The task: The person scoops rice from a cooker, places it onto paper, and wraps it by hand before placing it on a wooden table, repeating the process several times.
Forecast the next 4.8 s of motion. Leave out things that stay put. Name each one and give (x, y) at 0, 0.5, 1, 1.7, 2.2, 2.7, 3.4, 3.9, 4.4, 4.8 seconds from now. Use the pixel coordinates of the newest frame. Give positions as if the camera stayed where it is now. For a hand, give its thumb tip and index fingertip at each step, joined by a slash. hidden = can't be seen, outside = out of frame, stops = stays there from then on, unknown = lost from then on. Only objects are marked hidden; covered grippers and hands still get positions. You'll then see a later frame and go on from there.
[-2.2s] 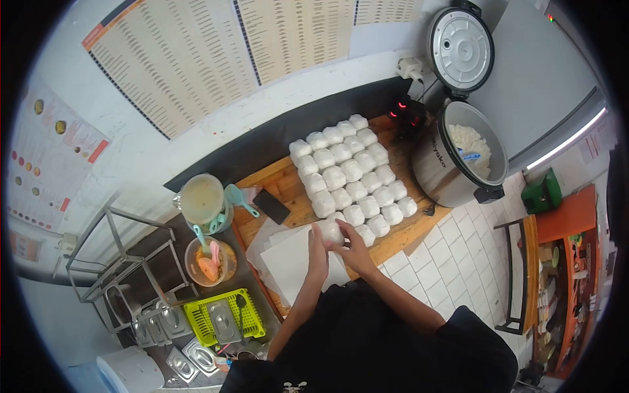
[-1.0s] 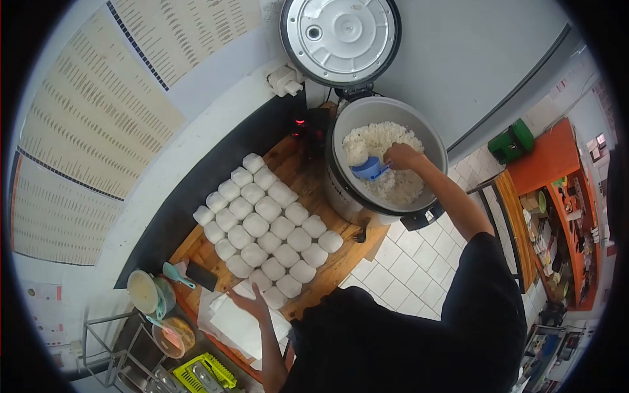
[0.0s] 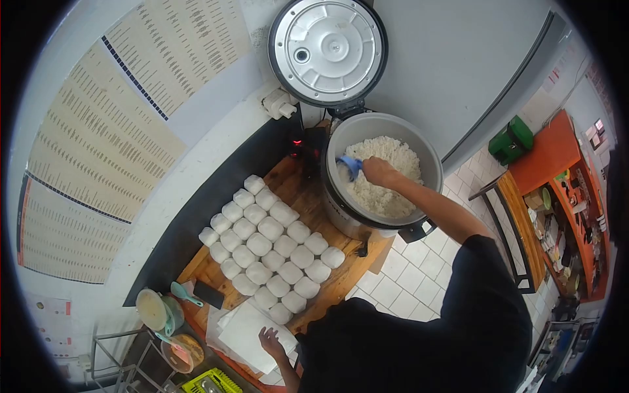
blue plastic rice scoop: (351, 166) (358, 189) (347, 166) (319, 235) (254, 334) (255, 336) (387, 139) (380, 143) (365, 184) (362, 170)
left hand: (270, 330)/(264, 326) (278, 329)/(276, 327) (274, 349)/(273, 348) (270, 352)/(248, 349) (271, 356)/(240, 355) unknown
right hand: (369, 171)/(369, 171) (374, 196)/(379, 202) (362, 177)/(365, 180) (329, 262)/(325, 257) (259, 340)/(252, 332) (272, 338)/(254, 338) (405, 162)/(406, 153) (395, 148)/(395, 147) (382, 187)/(384, 187) (387, 178)/(385, 168)

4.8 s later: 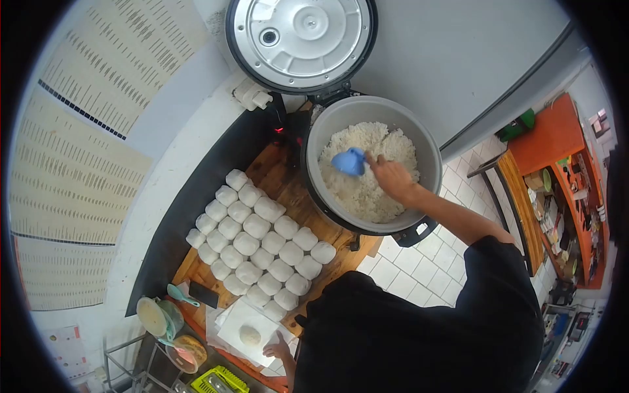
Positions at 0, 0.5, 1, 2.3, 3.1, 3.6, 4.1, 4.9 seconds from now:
blue plastic rice scoop: (350, 162) (341, 189) (354, 191) (336, 179) (358, 213) (358, 213) hidden hidden
left hand: (278, 330)/(262, 349) (277, 329)/(262, 348) (277, 330)/(262, 349) (272, 337)/(269, 346) (278, 334)/(276, 336) (269, 345)/(268, 344) (227, 328)/(223, 325) (232, 319)/(230, 317)
right hand: (378, 173)/(376, 161) (367, 193)/(366, 192) (380, 196)/(383, 203) (352, 192)/(356, 190) (302, 242)/(303, 242) (241, 328)/(255, 321) (237, 324)/(248, 320) (241, 316)/(248, 314)

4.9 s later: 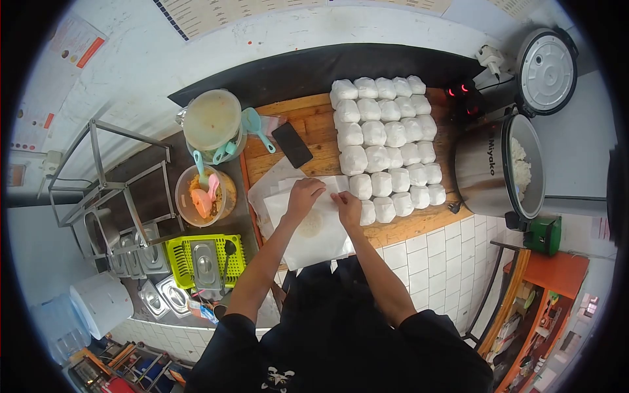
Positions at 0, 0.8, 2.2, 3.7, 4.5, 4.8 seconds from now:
white paper wrapper with rice portion: (311, 224) (312, 224) (310, 221) (307, 239) (314, 233) (310, 233)
left hand: (324, 190)/(323, 186) (326, 190)/(325, 186) (294, 229)/(285, 222) (311, 263)/(310, 255) (307, 226)/(302, 226) (299, 236)/(293, 229)
right hand: (333, 194)/(338, 198) (330, 191)/(337, 199) (328, 218)/(341, 208) (325, 245)/(307, 232) (316, 228)/(324, 222) (321, 226)/(328, 222)

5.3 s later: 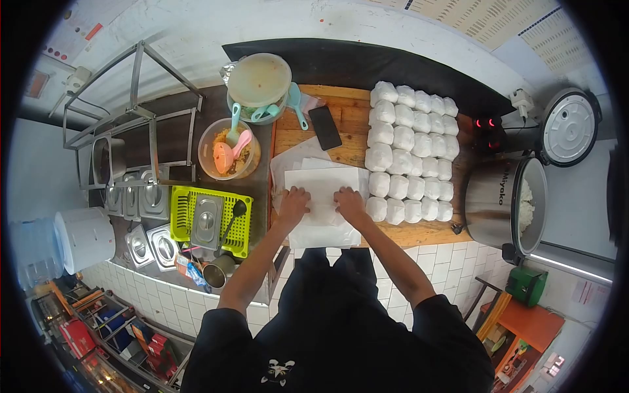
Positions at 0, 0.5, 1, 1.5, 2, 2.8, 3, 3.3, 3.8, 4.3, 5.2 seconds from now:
blue plastic rice scoop: hidden hidden hidden hidden hidden (516, 211) (516, 211) (516, 211) (516, 211) (502, 196) (338, 205)
white paper wrapper with rice portion: (321, 213) (322, 221) (320, 211) (327, 228) (347, 194) (401, 189) (405, 187) (405, 163) stops
mound of white rice: hidden hidden hidden hidden hidden hidden hidden hidden hidden (500, 190) (329, 207)
left hand: (309, 206)/(306, 200) (304, 228)/(310, 216) (305, 215)/(306, 209) (318, 227)/(319, 222) (371, 209)/(354, 190) (422, 186)/(422, 185) (414, 175)/(411, 183) (426, 198)/(421, 195) (428, 189)/(427, 182) (406, 206)/(403, 203) (323, 240)/(297, 212)
right hand: (337, 206)/(339, 202) (341, 229)/(336, 217) (337, 212)/(335, 204) (339, 231)/(337, 220) (379, 203)/(380, 192) (421, 207)/(428, 189) (429, 194)/(428, 183) (419, 162)/(420, 163) (511, 190)/(507, 191) (503, 212)/(506, 212) (349, 215)/(347, 203)

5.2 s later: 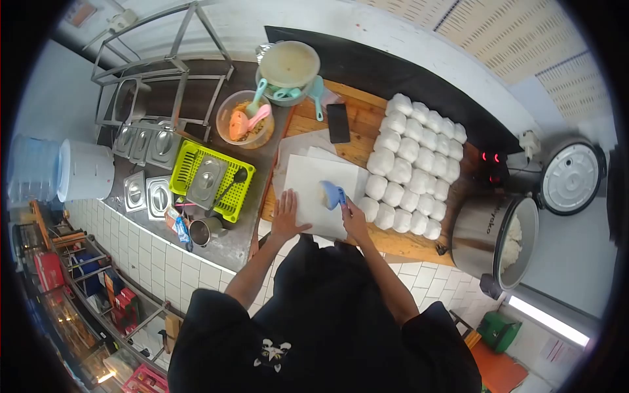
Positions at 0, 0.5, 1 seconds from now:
blue plastic rice scoop: (333, 196) (314, 194) (525, 236)
left hand: (311, 226)/(294, 193) (310, 227)/(292, 193) (318, 228)/(291, 209)
right hand: (341, 207)/(342, 195) (339, 207)/(325, 194) (515, 250)/(521, 247)

